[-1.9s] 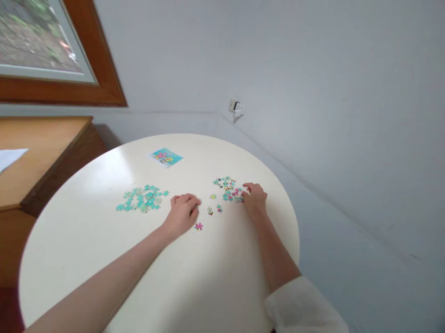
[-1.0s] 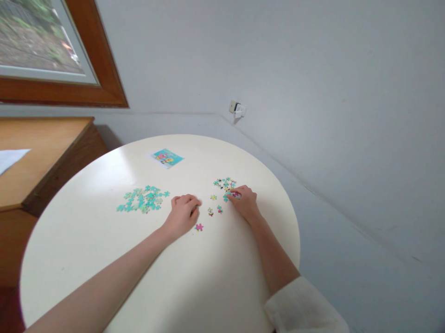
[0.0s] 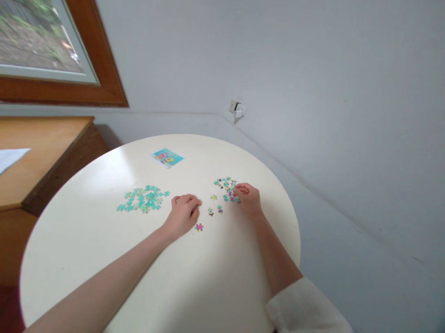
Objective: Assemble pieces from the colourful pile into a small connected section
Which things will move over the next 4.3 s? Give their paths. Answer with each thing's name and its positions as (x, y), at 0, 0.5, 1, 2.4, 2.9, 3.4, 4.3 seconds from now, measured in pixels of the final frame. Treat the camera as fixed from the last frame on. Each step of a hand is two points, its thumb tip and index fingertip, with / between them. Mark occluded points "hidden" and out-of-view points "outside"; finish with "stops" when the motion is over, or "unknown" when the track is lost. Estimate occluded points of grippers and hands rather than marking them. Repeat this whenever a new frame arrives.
pink patterned puzzle piece: (236, 194) (236, 194) (236, 194) (236, 194) (234, 193) (230, 192) (226, 192)
left hand: (195, 208)/(202, 207) (195, 208)/(202, 207) (195, 208)/(202, 207) (195, 208)/(202, 207) (195, 209)/(202, 207) (195, 209)/(202, 207) (214, 226)/(223, 220)
right hand: (232, 188)/(234, 189) (225, 191)/(223, 190) (229, 188)/(226, 187) (229, 194)/(231, 193) (229, 194)/(230, 192) (228, 195)/(229, 193) (225, 193)/(222, 190)

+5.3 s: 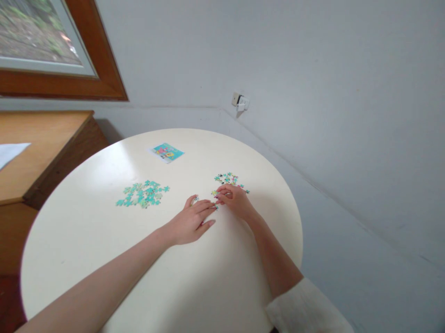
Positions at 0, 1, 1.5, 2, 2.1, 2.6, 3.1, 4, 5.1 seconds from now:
pink patterned puzzle piece: (218, 195) (219, 209) stops
right hand: (214, 195)/(217, 194) (217, 209)/(221, 208) (216, 208)/(219, 209) (216, 209)/(220, 210) (216, 210)/(220, 210) (217, 210)/(222, 211) (217, 210)/(221, 210) (219, 208)/(220, 210) (221, 208)/(221, 211)

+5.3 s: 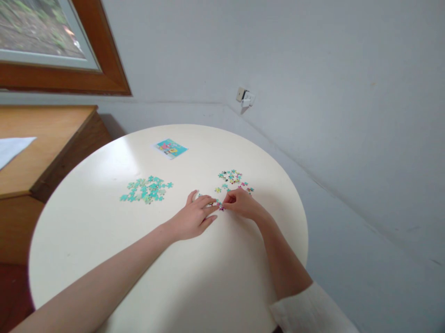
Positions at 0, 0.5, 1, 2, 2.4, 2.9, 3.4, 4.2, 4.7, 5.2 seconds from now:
teal and pink puzzle piece: (219, 203) (219, 204) (219, 204) (219, 205) (217, 202) (214, 203) (215, 201) (212, 195) (214, 195) (210, 193)
pink patterned puzzle piece: (222, 207) (221, 207) (222, 208) (223, 208) (220, 205) (219, 205) (228, 191) stops
left hand: (215, 217)/(222, 209) (215, 216)/(222, 209) (215, 217)/(223, 210) (214, 217)/(223, 211) (212, 209)/(220, 207) (211, 207)/(217, 201) (214, 204)/(219, 201) (211, 205)/(212, 204) (210, 205)/(212, 203) (210, 195)/(211, 194)
right hand: (224, 206)/(224, 208) (223, 206)/(224, 209) (223, 206)/(224, 209) (224, 206)/(225, 208) (220, 208)/(221, 207) (218, 208)/(220, 205) (225, 188)/(227, 185) (226, 185)/(225, 183) (226, 185)/(224, 182) (222, 187)/(221, 183)

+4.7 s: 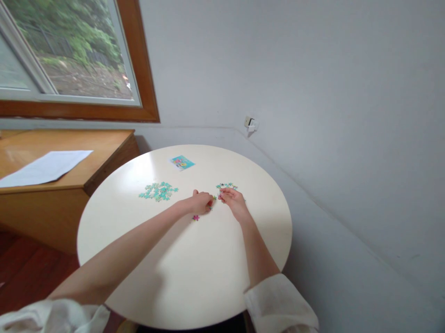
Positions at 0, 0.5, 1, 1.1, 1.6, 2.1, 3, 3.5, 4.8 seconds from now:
teal and pink puzzle piece: (211, 202) (207, 199) (194, 198) (193, 198) (194, 201) stops
pink patterned puzzle piece: (221, 196) (219, 197) (201, 200) (199, 200) (198, 203) stops
left hand: (207, 210)/(209, 209) (207, 200)/(207, 200) (196, 198)/(193, 198) (195, 198)/(192, 197) (198, 202)/(195, 201) stops
right hand: (219, 192)/(220, 191) (216, 193)/(217, 191) (199, 200)/(203, 200) (197, 201)/(202, 201) (195, 203)/(200, 202) stops

